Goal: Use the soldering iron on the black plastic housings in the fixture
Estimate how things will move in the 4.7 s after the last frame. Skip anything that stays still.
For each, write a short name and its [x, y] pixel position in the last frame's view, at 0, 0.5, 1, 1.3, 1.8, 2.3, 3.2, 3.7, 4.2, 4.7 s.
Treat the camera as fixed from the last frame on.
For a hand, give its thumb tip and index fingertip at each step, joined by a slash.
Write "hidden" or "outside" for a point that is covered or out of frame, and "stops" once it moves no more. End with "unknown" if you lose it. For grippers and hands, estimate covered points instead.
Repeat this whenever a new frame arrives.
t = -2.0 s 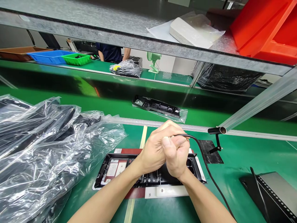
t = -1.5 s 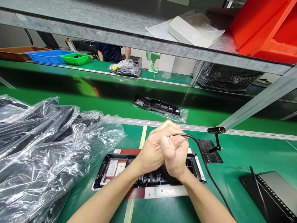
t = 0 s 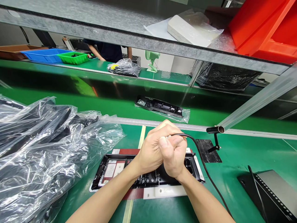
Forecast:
right hand: [157, 139]/[172, 153] [157, 139]/[170, 153] [157, 140]/[171, 154] [157, 140]/[169, 154] [157, 138]/[170, 152] [156, 138]/[166, 148] [159, 140]/[167, 153] [159, 140]/[169, 154] stops

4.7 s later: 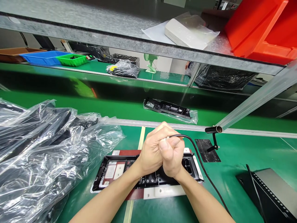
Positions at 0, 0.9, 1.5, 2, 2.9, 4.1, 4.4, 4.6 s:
right hand: [157, 142]/[168, 155] [156, 142]/[170, 154] [156, 142]/[169, 154] [156, 142]/[169, 154] [156, 142]/[168, 154] [157, 141]/[167, 155] [159, 140]/[166, 155] [166, 139]/[167, 154]

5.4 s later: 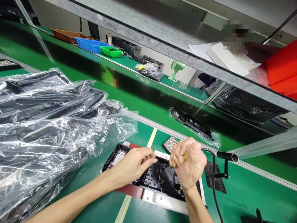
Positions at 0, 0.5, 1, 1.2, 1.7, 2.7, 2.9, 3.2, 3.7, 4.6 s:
left hand: [157, 157]/[153, 163] [152, 169]/[147, 173] stops

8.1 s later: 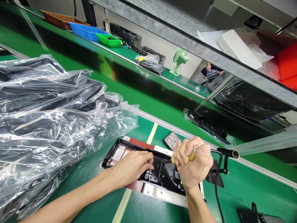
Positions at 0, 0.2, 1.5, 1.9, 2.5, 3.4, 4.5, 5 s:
soldering iron with yellow handle: [182, 157] [182, 158] hidden [296, 172] [249, 159] stops
empty clear plastic bag: [114, 121] [114, 121] [114, 121] [114, 121] [114, 121] [114, 121] hidden [155, 95]

